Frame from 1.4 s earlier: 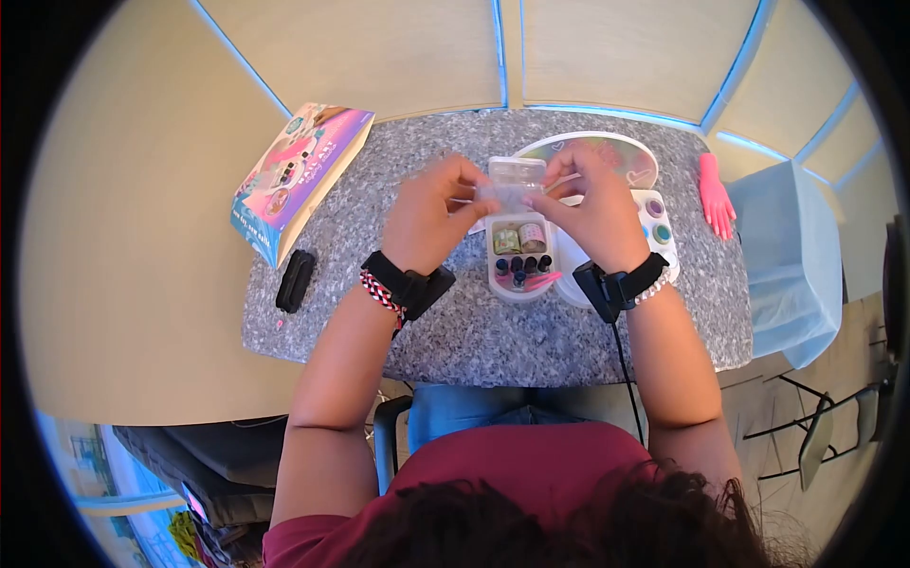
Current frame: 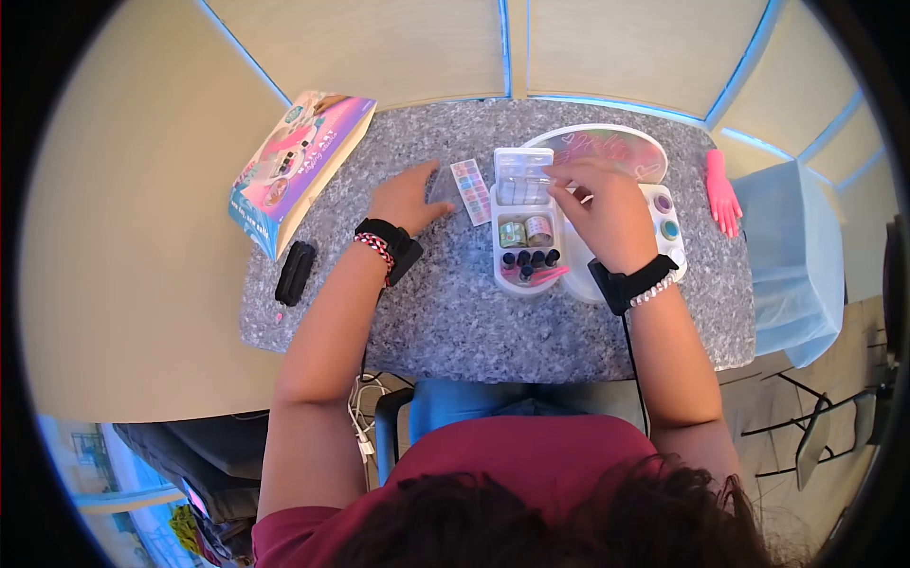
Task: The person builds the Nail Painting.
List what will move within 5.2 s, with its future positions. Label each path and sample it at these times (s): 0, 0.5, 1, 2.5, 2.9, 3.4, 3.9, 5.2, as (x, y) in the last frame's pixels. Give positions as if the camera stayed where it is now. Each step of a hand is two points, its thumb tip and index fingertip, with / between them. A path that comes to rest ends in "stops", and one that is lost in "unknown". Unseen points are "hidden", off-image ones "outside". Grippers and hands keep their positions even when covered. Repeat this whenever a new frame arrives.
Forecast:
clear plastic nail pack: hidden (429, 194) (521, 172) hidden hidden hidden hidden hidden
small clear plastic pack: hidden hidden hidden (392, 211) (387, 212) (447, 200) (527, 188) hidden
left hand: (450, 203)/(435, 158) (418, 186)/(415, 162) (510, 176)/(510, 159) (399, 206)/(391, 194) (399, 214)/(391, 196) (426, 206)/(416, 197) (509, 202)/(509, 197) (488, 202)/(485, 162)
right hand: (555, 189)/(551, 175) (581, 194)/(576, 170) (542, 185)/(545, 163) (585, 187)/(583, 178) (572, 190)/(568, 182) (634, 242)/(649, 199) (679, 284)/(680, 249) (717, 205)/(710, 173)

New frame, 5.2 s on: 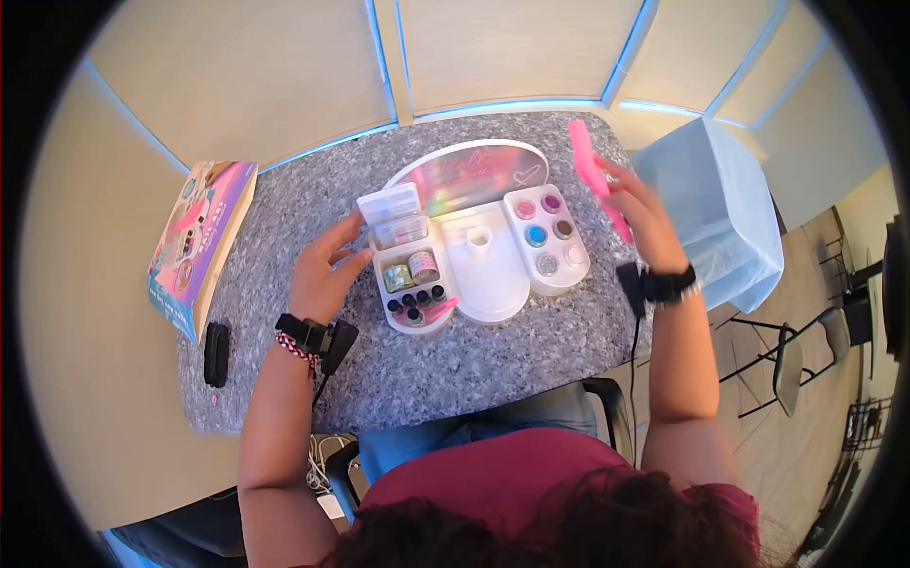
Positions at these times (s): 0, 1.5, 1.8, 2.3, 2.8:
pink practice hand: (596, 177) (475, 234) (463, 216) stops
white nail art station: (476, 241) (476, 241) (440, 215) (452, 212) (452, 212)
left hand: (366, 250)/(357, 208) (325, 282)/(359, 260) (319, 260)/(352, 240) (322, 266)/(352, 248) (278, 267)/(298, 285)
right hand: (607, 192)/(596, 159) (463, 284)/(483, 221) (453, 262)/(474, 201) (591, 204)/(565, 198) (633, 216)/(613, 235)

